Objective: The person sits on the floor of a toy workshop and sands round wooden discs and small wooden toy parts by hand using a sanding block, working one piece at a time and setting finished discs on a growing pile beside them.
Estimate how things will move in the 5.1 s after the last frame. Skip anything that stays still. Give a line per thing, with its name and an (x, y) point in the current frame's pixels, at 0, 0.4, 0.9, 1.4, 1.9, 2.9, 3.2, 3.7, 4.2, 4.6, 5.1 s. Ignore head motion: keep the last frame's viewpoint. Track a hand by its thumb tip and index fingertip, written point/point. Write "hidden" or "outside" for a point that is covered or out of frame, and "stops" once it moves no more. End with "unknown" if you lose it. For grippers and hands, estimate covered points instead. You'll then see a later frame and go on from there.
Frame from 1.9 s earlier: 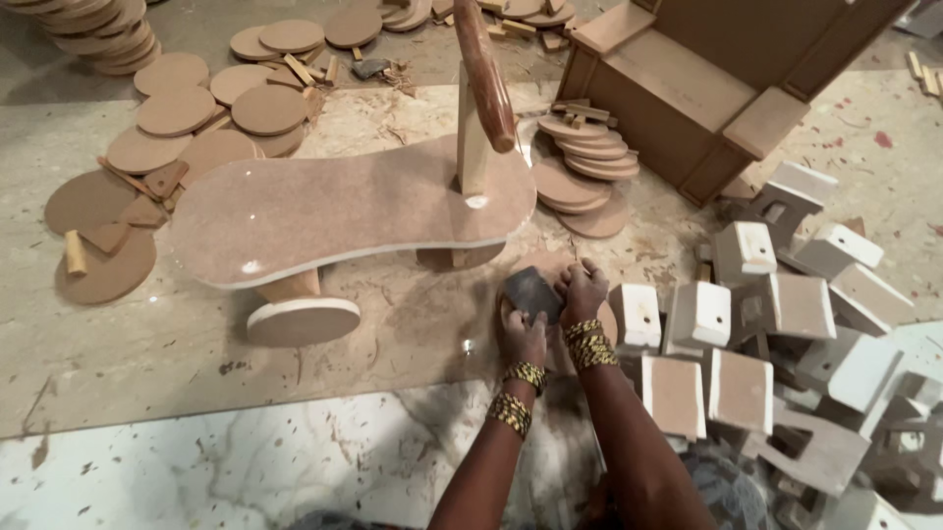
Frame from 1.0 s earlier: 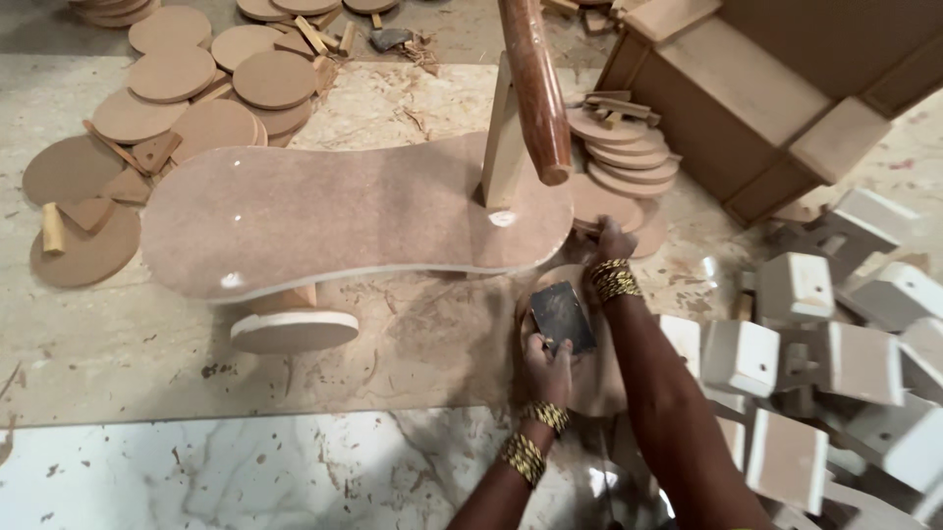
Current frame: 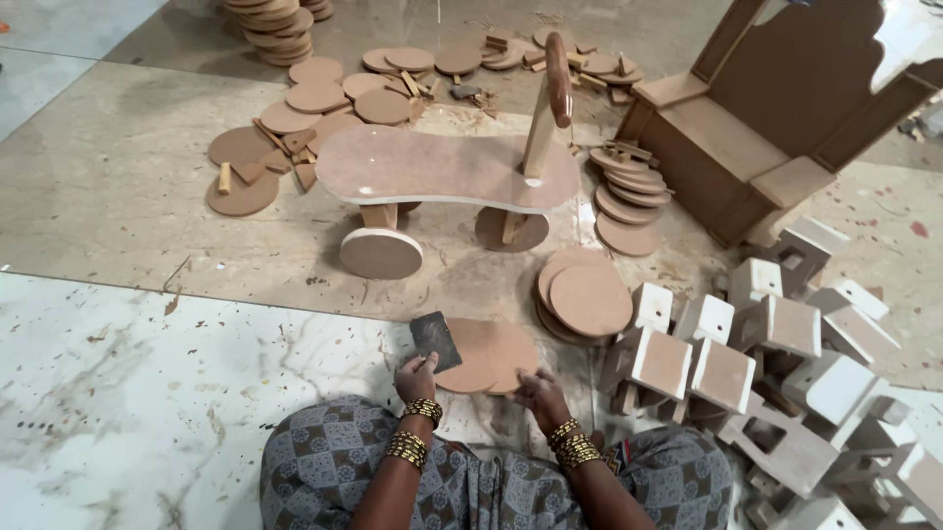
dark sandpaper piece: (435, 342) (450, 319) (495, 338) (551, 371) (555, 372) (468, 351) (475, 332) (499, 368) (508, 355) (503, 374) (482, 343)
round wooden disc: (469, 355) (458, 367) (479, 343) (434, 363) (449, 370) (471, 364) (461, 357) (477, 374) (483, 370) (478, 372) (464, 373)
round wooden disc: (505, 358) (513, 351) (459, 296) stops
left hand: (436, 343)/(427, 350) (440, 335)/(435, 344) (488, 386)/(481, 356) (423, 353)/(426, 335) (434, 360)/(440, 342) (453, 336)/(459, 324) (466, 347)/(470, 338) (462, 343)/(471, 337) (499, 368)/(497, 353) (482, 381)/(474, 372) (480, 379)/(474, 375)
right hand: (523, 368)/(517, 364) (514, 356)/(527, 333) (489, 356)/(484, 340) (550, 358)/(558, 359) (547, 365)/(558, 367) (477, 375)/(477, 344) (482, 359)/(485, 327) (487, 393)/(487, 367) (512, 359)/(508, 329) (506, 360)/(498, 330) (490, 368)/(485, 335)

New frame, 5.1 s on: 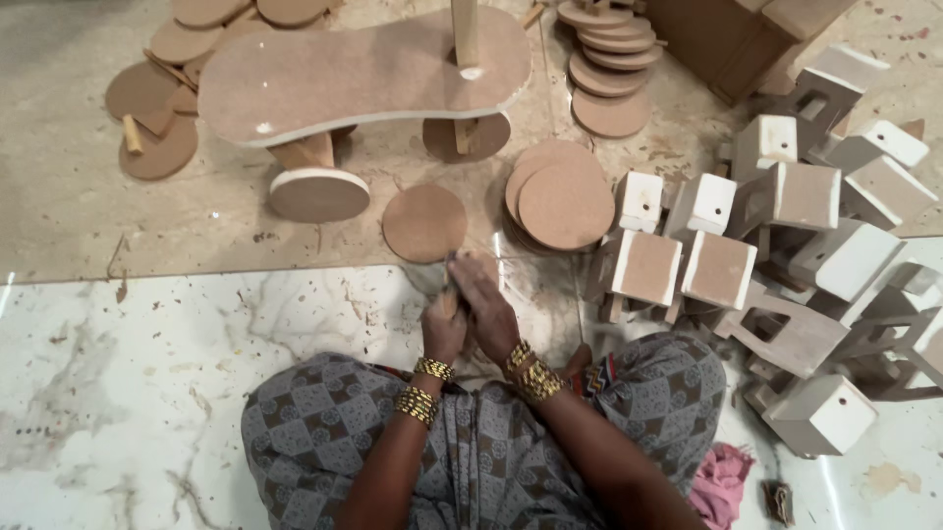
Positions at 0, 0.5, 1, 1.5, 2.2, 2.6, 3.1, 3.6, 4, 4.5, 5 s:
dark sandpaper piece: (457, 269) (470, 290) (500, 272) (484, 266) (455, 267) (484, 258) (480, 302) (451, 274) (489, 290) (504, 312) (538, 264)
round wooden disc: (452, 296) (460, 300) (469, 291) (462, 292) (450, 302) (462, 296) (452, 303) (446, 305) (452, 308) (478, 273) (562, 201)
left hand: (468, 300)/(462, 297) (474, 297)/(466, 295) (470, 307)/(457, 293) (471, 303)/(459, 301) (458, 312)/(452, 306) (460, 310)/(451, 297) (450, 315)/(438, 314) (462, 306)/(455, 297) (445, 298)/(435, 294) (443, 261)/(450, 256) (464, 263)/(438, 232)
right hand: (471, 293)/(458, 261) (480, 286)/(463, 264) (510, 279)/(489, 245) (494, 279)/(476, 249) (471, 298)/(458, 263) (498, 270)/(472, 244) (486, 291)/(466, 263) (479, 300)/(451, 266) (498, 288)/(475, 253) (515, 278)/(506, 261) (555, 256)/(562, 242)

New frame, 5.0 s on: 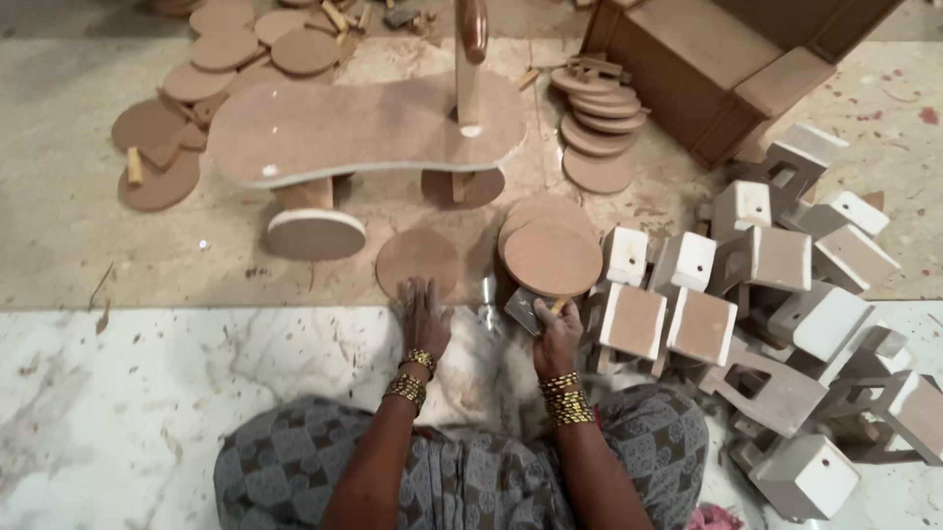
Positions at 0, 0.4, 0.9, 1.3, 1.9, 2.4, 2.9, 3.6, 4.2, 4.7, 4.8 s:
dark sandpaper piece: (528, 311) (491, 327) (488, 341) (484, 334) (469, 331) (454, 317) (482, 309) (494, 304) (479, 335) (444, 324) (469, 314)
round wooden disc: (417, 265) (428, 293) (448, 326) (444, 320) (454, 339) (454, 344) (459, 333) (466, 333) (449, 343) (434, 349) (447, 341)
left hand: (454, 306)/(430, 275) (464, 352)/(452, 317) (426, 330)/(402, 320) (431, 300)/(419, 300) (437, 295)/(440, 293) (462, 333)/(457, 323) (459, 345)/(448, 333) (462, 349)/(453, 338) (442, 347)/(434, 346) (445, 350)/(438, 347) (447, 353)/(438, 348)
right hand: (545, 303)/(552, 290) (495, 330)/(494, 318) (497, 339)/(487, 324) (488, 318)/(490, 316) (461, 350)/(463, 324) (468, 333)/(454, 307) (490, 319)/(483, 288) (500, 317)/(483, 289) (477, 326)/(467, 300) (465, 344)/(444, 309) (477, 324)/(460, 294)

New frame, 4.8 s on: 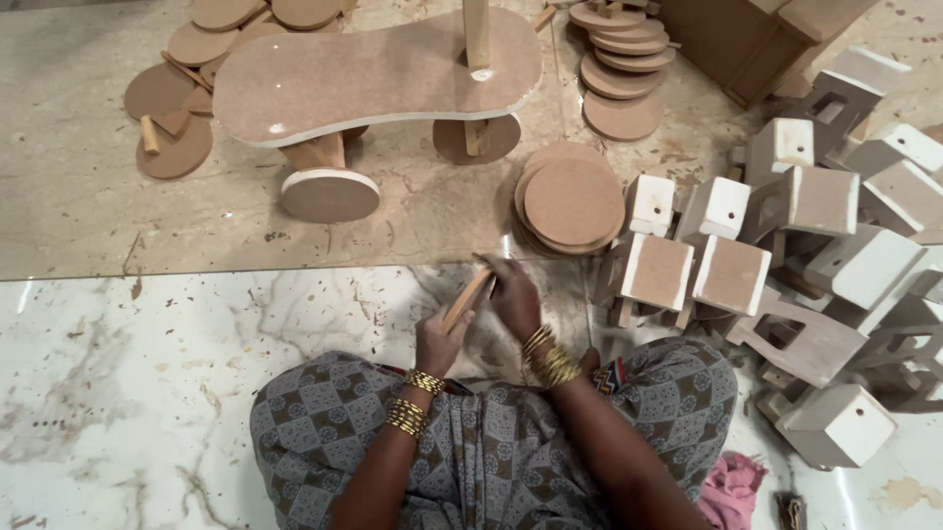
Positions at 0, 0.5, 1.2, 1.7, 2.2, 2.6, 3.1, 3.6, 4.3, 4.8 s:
dark sandpaper piece: (488, 272) (509, 261) (506, 262) (478, 267) (478, 258) (468, 296) (452, 304) (516, 267) (495, 265) (467, 258)
round wooden disc: (466, 299) (484, 291) (462, 296) (460, 297) (464, 302) (474, 293) (456, 291) (475, 290) (480, 272) (478, 270)
left hand: (467, 311)/(458, 307) (477, 305)/(472, 287) (450, 279)/(444, 268) (450, 278)/(451, 269) (457, 283)/(457, 274) (446, 265)/(456, 253) (418, 259)/(418, 252) (462, 273)/(451, 277) (470, 275)/(465, 255) (465, 276)/(460, 258)
right hand: (496, 282)/(478, 252) (516, 274)/(495, 250) (510, 286)/(503, 246) (474, 287)/(473, 249) (479, 283)/(485, 247) (468, 333)/(475, 284) (472, 331)/(461, 297) (516, 268)/(512, 248) (495, 292)/(501, 257) (476, 289)/(472, 252)

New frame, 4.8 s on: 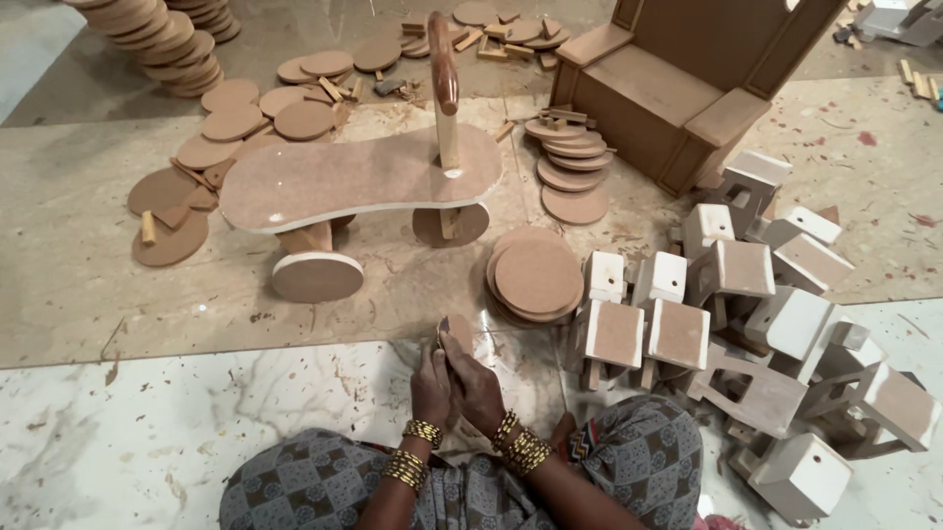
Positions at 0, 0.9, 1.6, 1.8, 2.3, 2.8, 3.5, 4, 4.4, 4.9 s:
dark sandpaper piece: (445, 333) (471, 343) (485, 363) (488, 343) (475, 364) (447, 347) (442, 352) (462, 356) (463, 346) (438, 377)
round wooden disc: (455, 346) (452, 355) (463, 365) (466, 364) (455, 368) (438, 361) (434, 365) (441, 369) (446, 375) (452, 370)
left hand: (443, 352)/(438, 335) (453, 361)/(445, 345) (469, 373)/(456, 356) (468, 380)/(458, 368) (459, 381)/(449, 368) (454, 367)/(450, 354) (456, 365)/(450, 359) (422, 348)/(418, 337) (429, 357)/(427, 344) (398, 348)/(423, 340)
right hand: (454, 363)/(450, 327) (473, 346)/(465, 320) (482, 352)/(472, 334) (489, 343)/(476, 324) (474, 359)/(459, 337) (462, 369)/(445, 331) (460, 375)/(436, 343) (462, 376)/(454, 349) (463, 370)/(461, 333) (452, 404)/(438, 363)

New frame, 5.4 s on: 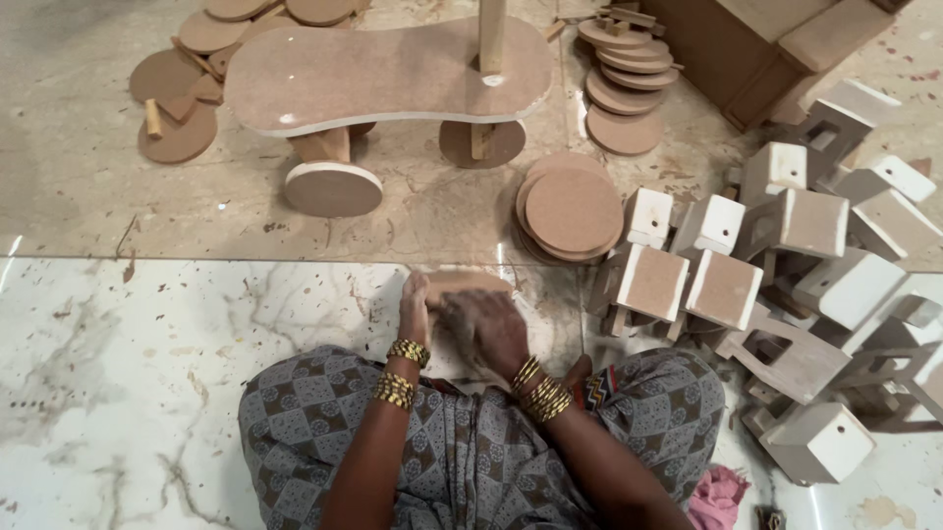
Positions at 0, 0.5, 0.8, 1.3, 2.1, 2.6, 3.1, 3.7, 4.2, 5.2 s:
dark sandpaper piece: (454, 315) (487, 286) (504, 279) (480, 281) (514, 277) (556, 261) (552, 266) (550, 265) (553, 239) (586, 206)
round wooden disc: (466, 294) (488, 289) (486, 289) (471, 308) (468, 277) (573, 211) stops
left hand: (423, 274)/(421, 261) (459, 288)/(447, 267) (469, 301)/(456, 275) (471, 303)/(463, 299) (428, 273)/(431, 270) (517, 257)/(516, 239) (529, 255)/(522, 241) (522, 265)/(520, 253) (540, 237)/(539, 238) (574, 212)/(572, 208)
right hand: (461, 317)/(450, 300) (481, 303)/(480, 272) (499, 297)/(501, 269) (479, 284)/(492, 263) (512, 267)/(509, 261) (572, 261)/(567, 253) (558, 272)/(550, 265) (550, 278)/(547, 269) (564, 245)/(558, 237) (643, 123)/(664, 128)

